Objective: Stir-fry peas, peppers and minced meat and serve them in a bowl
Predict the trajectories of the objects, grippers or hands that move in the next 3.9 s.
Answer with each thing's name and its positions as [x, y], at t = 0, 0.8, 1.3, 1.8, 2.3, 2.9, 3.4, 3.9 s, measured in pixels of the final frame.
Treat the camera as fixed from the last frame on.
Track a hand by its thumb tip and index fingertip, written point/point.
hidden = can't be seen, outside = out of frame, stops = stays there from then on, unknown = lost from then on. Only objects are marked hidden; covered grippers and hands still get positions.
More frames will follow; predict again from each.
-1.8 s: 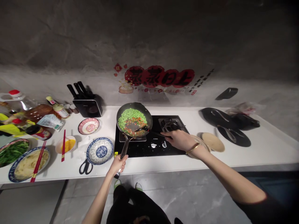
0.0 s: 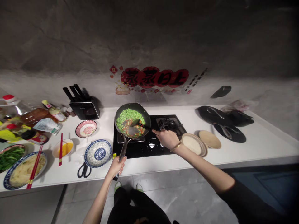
black spatula: [145, 127] [143, 131] [151, 133] [151, 129] [142, 128] [146, 123] [146, 129] [144, 125]
right hand: [158, 136]/[153, 131] [158, 136]/[153, 132] [164, 135]/[159, 132] [165, 135]/[160, 132] [157, 135]/[152, 130] [155, 131]/[152, 126] [159, 136]/[155, 132] [155, 134]/[151, 129]

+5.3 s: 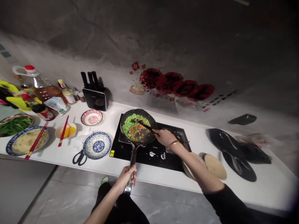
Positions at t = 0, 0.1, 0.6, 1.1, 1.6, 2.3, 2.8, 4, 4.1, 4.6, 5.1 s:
black spatula: [147, 127] [151, 128] [143, 127] [153, 138] [161, 129] [145, 126] [146, 131] [157, 132] [162, 137] [150, 123] [156, 128]
left hand: [137, 163]/[136, 170] [135, 164]/[136, 170] [133, 168]/[136, 176] [133, 168]/[137, 174] stops
right hand: [157, 133]/[153, 129] [164, 136]/[159, 131] [152, 134]/[148, 130] [167, 143]/[160, 140] [175, 133]/[169, 131] [156, 131]/[151, 128] [159, 136]/[153, 133] [172, 137]/[167, 134] [178, 141]/[171, 139] [158, 129]/[155, 126] [169, 133]/[165, 131]

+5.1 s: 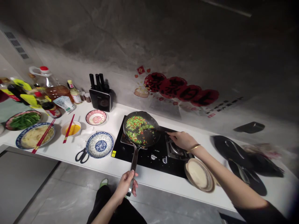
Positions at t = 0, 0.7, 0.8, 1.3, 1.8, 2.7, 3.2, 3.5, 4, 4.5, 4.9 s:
black spatula: [158, 130] [157, 145] [150, 142] [157, 131] [148, 127] [157, 129] [152, 124] [151, 131] [144, 126] [148, 140] [156, 129]
right hand: [172, 135]/[167, 133] [172, 148]/[165, 146] [164, 147]/[158, 145] [171, 136]/[166, 134] [157, 134]/[154, 130] [170, 134]/[167, 132] [158, 130]/[156, 128] [163, 136]/[159, 134] [150, 134]/[148, 130] [163, 147]/[156, 143] [167, 135]/[163, 132]

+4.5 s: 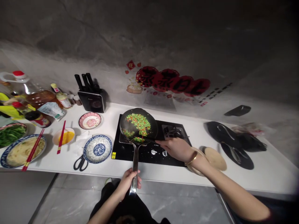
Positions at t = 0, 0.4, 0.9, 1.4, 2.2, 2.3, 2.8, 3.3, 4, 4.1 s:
black spatula: [147, 139] [153, 126] [151, 125] [143, 126] [145, 122] [143, 125] [146, 138] [147, 132] [143, 127] [144, 128]
right hand: [162, 144]/[155, 141] [164, 131]/[160, 128] [159, 132]/[156, 128] [154, 131]/[150, 128] [151, 127]/[148, 123] [151, 129]/[147, 127] [159, 142]/[155, 142] [158, 136]/[154, 134] [150, 133]/[148, 130] [153, 134]/[152, 133]

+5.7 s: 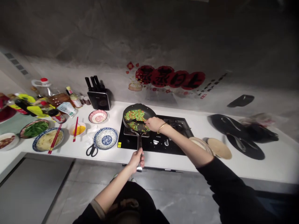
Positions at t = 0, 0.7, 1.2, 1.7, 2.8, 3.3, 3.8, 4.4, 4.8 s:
black spatula: [140, 122] [141, 117] [146, 124] [157, 116] [144, 117] [160, 123] [156, 117] [151, 123] [152, 117]
right hand: [147, 123]/[145, 123] [146, 121]/[145, 120] [154, 125]/[151, 123] [167, 115]/[164, 117] [150, 120]/[147, 119] [170, 118]/[166, 121] [166, 115]/[163, 115] [160, 122]/[156, 124] [161, 115]/[160, 119]

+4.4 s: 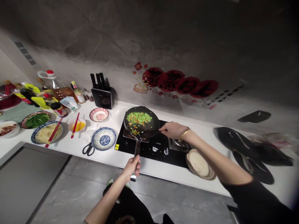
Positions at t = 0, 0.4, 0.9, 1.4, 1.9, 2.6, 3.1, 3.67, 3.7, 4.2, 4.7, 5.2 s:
black spatula: [152, 131] [155, 124] [154, 130] [150, 122] [157, 128] [149, 127] [157, 126] [144, 119] [143, 120] [153, 129] [154, 142] [154, 141]
right hand: [163, 131]/[158, 132] [164, 123]/[162, 127] [165, 130]/[161, 130] [157, 124]/[154, 124] [168, 129]/[164, 129] [157, 129]/[154, 128] [170, 129]/[165, 128] [150, 123]/[149, 121] [149, 124]/[148, 122] [162, 133]/[161, 135] [162, 159]/[158, 156] [159, 165]/[156, 161]

